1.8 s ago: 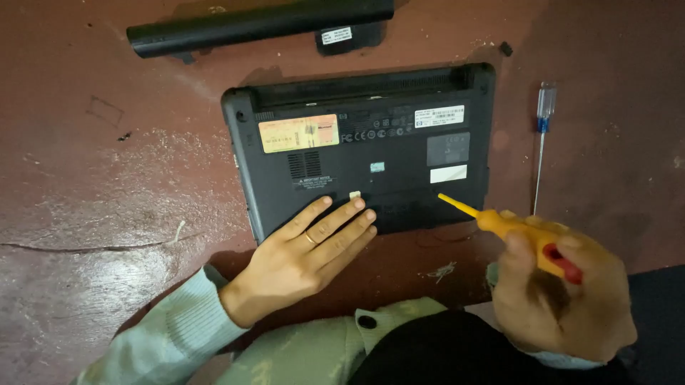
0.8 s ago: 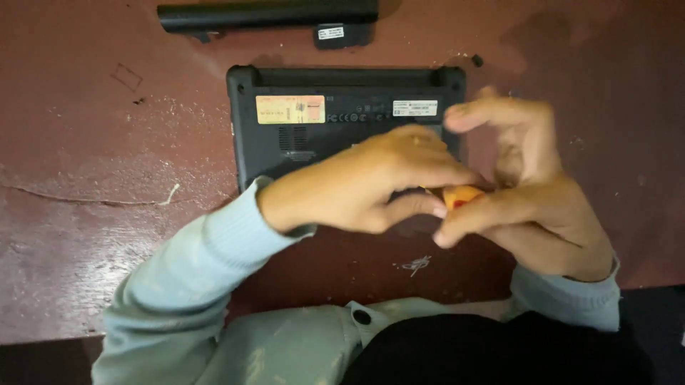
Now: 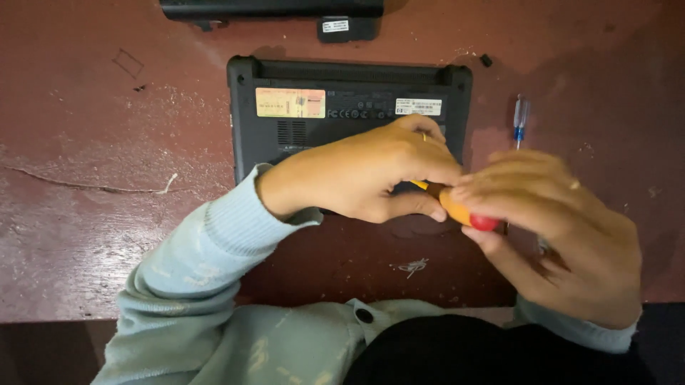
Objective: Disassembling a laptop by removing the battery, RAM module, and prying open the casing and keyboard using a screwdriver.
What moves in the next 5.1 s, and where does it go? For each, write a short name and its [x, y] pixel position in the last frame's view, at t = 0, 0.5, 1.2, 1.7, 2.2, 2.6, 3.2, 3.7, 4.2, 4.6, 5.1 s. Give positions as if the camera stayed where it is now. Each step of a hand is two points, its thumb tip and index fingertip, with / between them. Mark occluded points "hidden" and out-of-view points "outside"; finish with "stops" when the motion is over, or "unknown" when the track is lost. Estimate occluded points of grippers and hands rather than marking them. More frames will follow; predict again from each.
orange screwdriver with red cap: [454, 203] [457, 202] [456, 191] [456, 207] [424, 218] [400, 223] [318, 194] [341, 196] [336, 202] [332, 197] [349, 202]
left hand: [447, 220]/[458, 211] [450, 225]/[451, 190] [462, 234]/[466, 175] [447, 238]/[425, 173] [321, 212]/[338, 195] [316, 212]/[331, 195] [300, 188]/[318, 154] [344, 229]/[340, 182] [337, 217]/[345, 210] [344, 220]/[348, 202] [351, 225]/[355, 207]
right hand: [466, 234]/[469, 202] [437, 260]/[464, 183] [473, 206]/[484, 174] [467, 223]/[459, 205] [412, 217]/[467, 234] [385, 227]/[384, 194] [343, 239]/[310, 242] [345, 224]/[355, 174] [362, 233]/[340, 211] [354, 223]/[331, 211] [360, 229]/[350, 205]

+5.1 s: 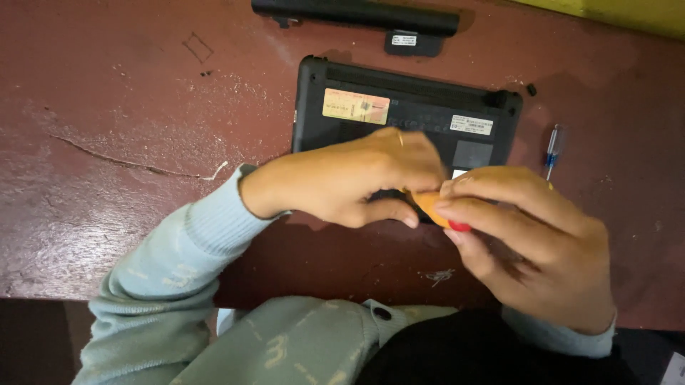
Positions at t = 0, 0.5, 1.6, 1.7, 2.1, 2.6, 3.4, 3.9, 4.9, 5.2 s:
orange screwdriver with red cap: [429, 204] [428, 203] [431, 194] [569, 187] [528, 181] [515, 164] stops
screwdriver with clear blue handle: [549, 170] [549, 170] [549, 170] [549, 170] [549, 170] [547, 163] [580, 212] [535, 263] [594, 198] [525, 185]
left hand: [420, 226]/[427, 210] [421, 223]/[429, 203] [427, 236]/[420, 172] [407, 238]/[424, 159] [416, 220]/[410, 174] [450, 214]/[443, 178] [450, 214]/[444, 178] [450, 214]/[446, 177] [432, 219]/[425, 164] [408, 213]/[400, 170]
right hand: [446, 230]/[437, 207] [440, 235]/[423, 187] [479, 205]/[463, 195] [575, 202]/[538, 189] [537, 157]/[562, 132] [541, 158]/[572, 136] [617, 208]/[678, 192] [567, 274]/[563, 264] [621, 176]/[635, 156] [536, 159]/[547, 122]

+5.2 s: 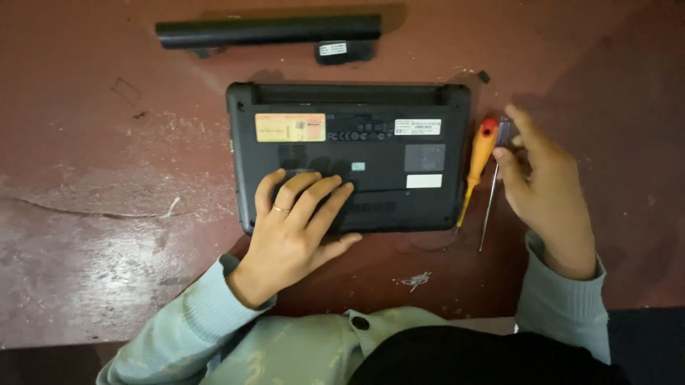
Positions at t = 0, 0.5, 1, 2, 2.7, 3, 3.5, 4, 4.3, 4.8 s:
small black RAM cover panel: [375, 204] [375, 204] [377, 208] [145, 86] [199, 86] [160, 81] stops
left hand: [362, 230]/[347, 188] [342, 220]/[348, 203] [368, 263]/[360, 231] [85, 109]/[94, 130] [149, 94]/[129, 76] [111, 91]/[84, 79] [330, 229]/[335, 206] [340, 219]/[343, 205] [348, 231]/[349, 195] [370, 190]/[369, 197]
right hand: [499, 152]/[507, 112] [410, 223]/[412, 188] [411, 242]/[410, 225] [323, 220]/[324, 210] [326, 203]/[320, 206] [377, 203]/[381, 200] [414, 203]/[429, 197] [409, 202]/[424, 207] [434, 197]/[439, 198] [439, 203]/[441, 199]

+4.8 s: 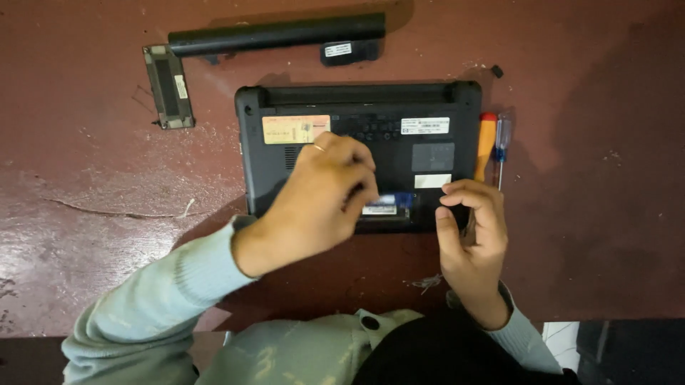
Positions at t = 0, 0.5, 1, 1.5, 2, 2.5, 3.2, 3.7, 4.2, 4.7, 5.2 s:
black HP laptop: [359, 158] [359, 158] [359, 158] [359, 158] [359, 158] [359, 158] [359, 158] [359, 158] [353, 165] [405, 238] [345, 220]
small black RAM cover panel: [168, 87] [168, 87] [168, 87] [168, 87] [153, 82] [160, 92] stops
blue RAM module: [385, 201] [201, 136] [162, 81] [169, 87] [156, 88] [159, 94] stops
left hand: [370, 192]/[369, 200] [171, 142]/[176, 151] [135, 89]/[144, 97] [143, 96]/[146, 99] [167, 103]/[115, 60] [210, 126]/[142, 34] [199, 127]/[114, 21] [326, 243]/[312, 160] [343, 234]/[293, 136] [311, 279]/[302, 188] [163, 212]/[254, 183]
right hand: [442, 205]/[444, 202] [438, 195]/[433, 198] [456, 195]/[443, 188] [455, 195]/[444, 188] [449, 194]/[437, 190] [448, 196]/[436, 194] [442, 192]/[441, 188] [452, 214]/[471, 189] [444, 225]/[481, 189] [367, 375]/[490, 321] [235, 298]/[201, 303]

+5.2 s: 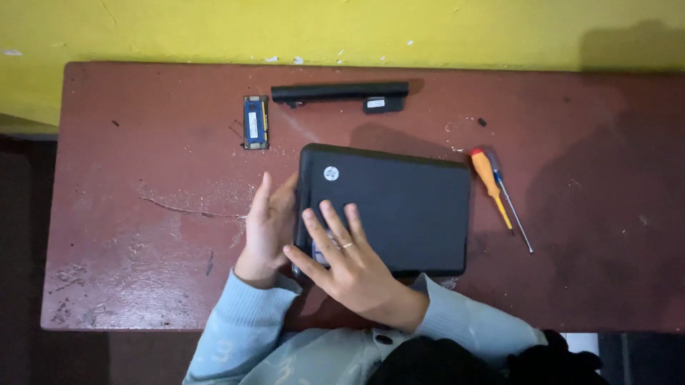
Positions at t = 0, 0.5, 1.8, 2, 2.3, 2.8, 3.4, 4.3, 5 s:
black HP laptop: [383, 212] [379, 208] [386, 202] [385, 197] [385, 198] [393, 188] [389, 209] [406, 171] [421, 143]
orange screwdriver with red cap: [490, 184] [490, 184] [490, 184] [490, 184] [490, 184] [490, 184] [490, 184] [490, 184] [648, 201]
left hand: [272, 174]/[328, 166] [306, 202]/[289, 162] [332, 266]/[296, 189] [335, 267]/[282, 180] [330, 267]/[300, 185] [336, 265]/[300, 186] [300, 194]/[287, 168] [355, 204]/[313, 140] [357, 195]/[319, 135]
right hand: [302, 258]/[286, 245] [382, 269]/[385, 229] [426, 271]/[444, 240] [430, 271]/[445, 238] [438, 272]/[453, 235] [484, 242]/[485, 202] [484, 242]/[471, 203] [494, 195]/[497, 179] [653, 208]/[667, 179]

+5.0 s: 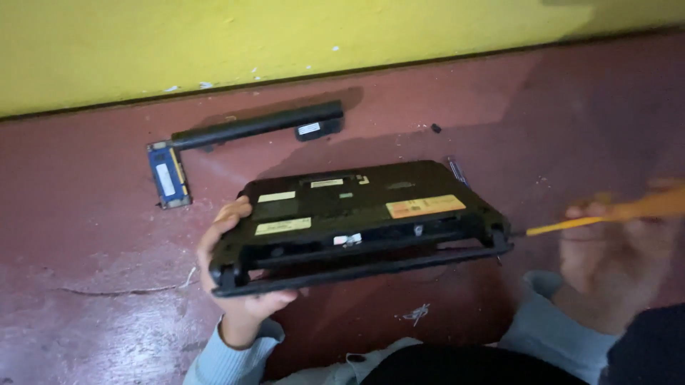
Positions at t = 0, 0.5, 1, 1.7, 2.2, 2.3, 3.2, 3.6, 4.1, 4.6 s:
black HP laptop: [358, 222] [347, 248] [351, 245] [350, 253] [366, 354] stops
orange screwdriver with red cap: [626, 211] [552, 331] [520, 350] [503, 351] outside outside [525, 359] [508, 378] [515, 375] [511, 350]
left hand: [291, 295]/[233, 220] [293, 295]/[234, 221] [293, 295]/[237, 220] [290, 297]/[233, 222] [315, 330]/[247, 228] [362, 325]/[348, 253] [505, 329]/[498, 291] [496, 334]/[487, 301] [511, 360]/[494, 308] [498, 340]/[510, 302]
right hand: [634, 229]/[648, 192] [497, 305]/[489, 260] [473, 296]/[527, 293] [474, 339]/[569, 370] outside outside [500, 371]/[533, 339] outside/[499, 335] outside/[517, 351] [490, 348]/[505, 293]

